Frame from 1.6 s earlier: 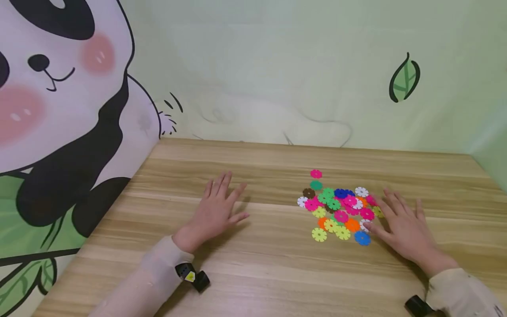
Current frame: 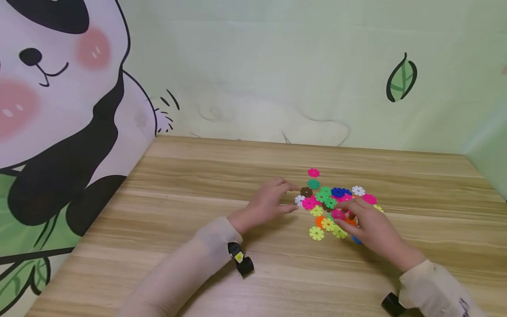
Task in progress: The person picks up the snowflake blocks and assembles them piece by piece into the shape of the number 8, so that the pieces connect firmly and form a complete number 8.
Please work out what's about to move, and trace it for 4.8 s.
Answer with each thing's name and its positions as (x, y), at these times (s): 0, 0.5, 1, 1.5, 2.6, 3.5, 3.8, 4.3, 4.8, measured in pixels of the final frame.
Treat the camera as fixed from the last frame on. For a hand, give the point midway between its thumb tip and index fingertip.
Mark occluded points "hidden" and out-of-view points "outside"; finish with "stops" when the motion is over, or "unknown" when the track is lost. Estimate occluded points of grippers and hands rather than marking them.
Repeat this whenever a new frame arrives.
pink snowflake block: (309, 203) (309, 203) (309, 204) (308, 204) (301, 211) (299, 219) (299, 222) (299, 221) (293, 222)
yellow snowflake block: (328, 225) (328, 225) (328, 224) (328, 224) (328, 215) (312, 219) (312, 221) (310, 220) (305, 222)
left hand: (292, 196) (302, 198) (304, 200) (302, 201) (294, 207) (295, 215) stops
right hand: (326, 211) (319, 216) (318, 220) (318, 219) (322, 213) (306, 217) (306, 218) (304, 217) (300, 218)

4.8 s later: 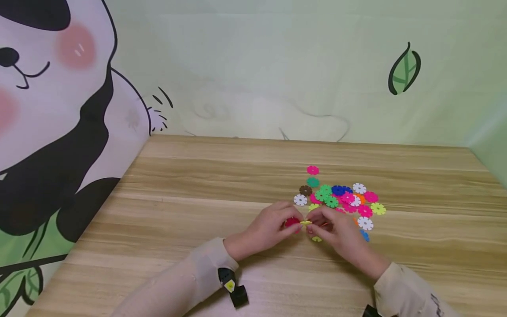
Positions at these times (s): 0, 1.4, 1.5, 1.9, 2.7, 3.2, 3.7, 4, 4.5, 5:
yellow snowflake block: (305, 223) (299, 220) (299, 220) (299, 220) (302, 222) (304, 224) (299, 223) (297, 225) (293, 224) (288, 220)
orange snowflake block: hidden (322, 222) (322, 222) (324, 222) (316, 222) (313, 226) (311, 225) (308, 226) (303, 225) (299, 220)
right hand: (300, 219) (315, 217) (315, 217) (315, 217) (308, 216) (304, 218) (302, 213) (302, 212) (308, 210) (323, 213)

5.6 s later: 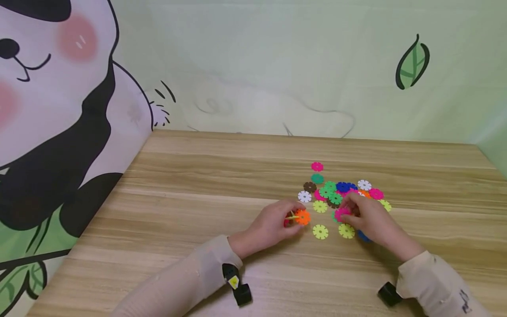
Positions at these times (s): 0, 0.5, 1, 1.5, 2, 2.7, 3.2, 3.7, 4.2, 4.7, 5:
pink snowflake block: (287, 222) (287, 221) (287, 220) (288, 221) (287, 222) (283, 238) stops
yellow snowflake block: (292, 217) (292, 217) (293, 216) (293, 216) (295, 218) (289, 227) (285, 233) (283, 233) hidden hidden hidden
orange snowflake block: (303, 217) (303, 217) (303, 215) (303, 215) (304, 214) (294, 216) (290, 212) stops
pink snowflake block: (342, 213) (326, 215) (318, 218) (315, 217) (316, 213) (306, 214) (301, 212) stops
right hand: (330, 210) (319, 213) (309, 218) (307, 219) (308, 214) (299, 215) (312, 202) (326, 195) (327, 197) (330, 192) (321, 197)

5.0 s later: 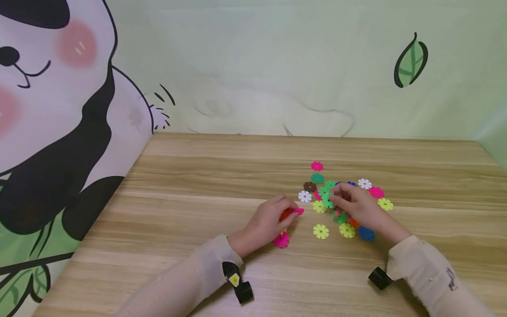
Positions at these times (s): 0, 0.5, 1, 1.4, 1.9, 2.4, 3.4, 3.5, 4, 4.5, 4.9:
pink snowflake block: (281, 240) (281, 239) (282, 240) (279, 239) (277, 239) (279, 242) (270, 243) stops
pink snowflake block: (299, 210) (301, 211) (301, 213) (300, 214) (297, 211) (293, 215) (286, 214) stops
green snowflake block: (329, 201) (313, 210) (313, 210) (310, 211) (306, 210) (303, 212) (296, 210) stops
brown snowflake block: (332, 204) (332, 204) (332, 204) (332, 204) (332, 204) (332, 204) (332, 204) (332, 204) (333, 202) (330, 203) (317, 207)
right hand: (321, 196) (305, 203) (304, 203) (301, 205) (297, 203) (299, 205) (323, 194) (324, 196) (324, 199) (323, 200) (311, 206)

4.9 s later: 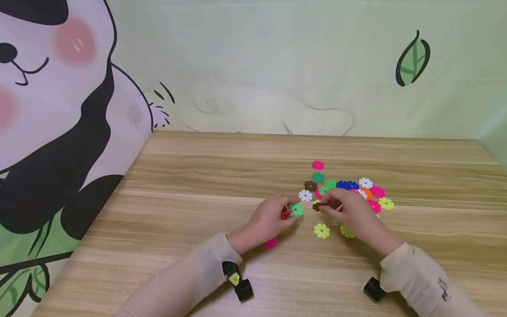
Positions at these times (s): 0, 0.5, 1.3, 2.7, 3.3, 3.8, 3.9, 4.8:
pink snowflake block: (270, 242) (271, 244) (271, 246) (286, 255) (281, 254) stops
green snowflake block: (296, 210) (297, 209) (297, 211) (287, 212) (283, 210) (283, 211) (283, 211) (286, 216)
brown snowflake block: (318, 206) (309, 213) (308, 211) (299, 209) (295, 208) (296, 209) (296, 210) (298, 213)
yellow snowflake block: (322, 231) (322, 231) (322, 231) (322, 231) (322, 231) (322, 229) (322, 227) (311, 213)
right hand: (312, 206) (303, 212) (299, 211) (301, 207) (311, 221) (311, 224) (312, 221) (303, 206)

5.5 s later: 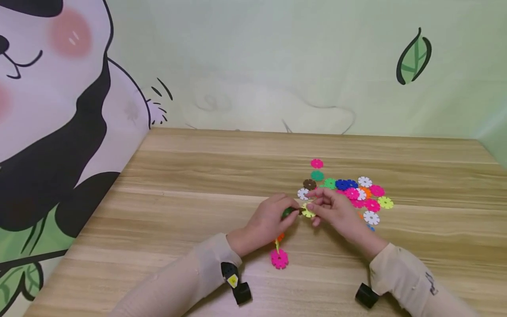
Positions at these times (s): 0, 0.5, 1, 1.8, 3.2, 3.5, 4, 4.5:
pink snowflake block: (279, 259) (286, 264) (283, 268) (291, 268) (295, 269) (294, 270) (297, 273) (300, 275)
yellow snowflake block: (277, 247) (281, 250) (278, 255) (283, 257) (287, 259) (286, 259) (287, 261) (290, 263)
orange snowflake block: (280, 238) (279, 242) (275, 245) (276, 247) (278, 249) (278, 249) (279, 251) (281, 254)
green snowflake block: (287, 213) (290, 217) (287, 222) (282, 230) (281, 231) (282, 231) (283, 233) (285, 233)
brown snowflake block: (298, 210) (294, 209) (291, 214) (286, 211) stops
yellow snowflake block: (308, 210) (305, 210) (302, 214) (296, 210) stops
pink snowflake block: (340, 195) (340, 195) (340, 195) (340, 195) (328, 196) (316, 204) (308, 211) (307, 210)
right hand: (300, 199) (300, 198) (297, 203) (340, 188) (323, 195) (312, 203) (302, 209) (300, 210)

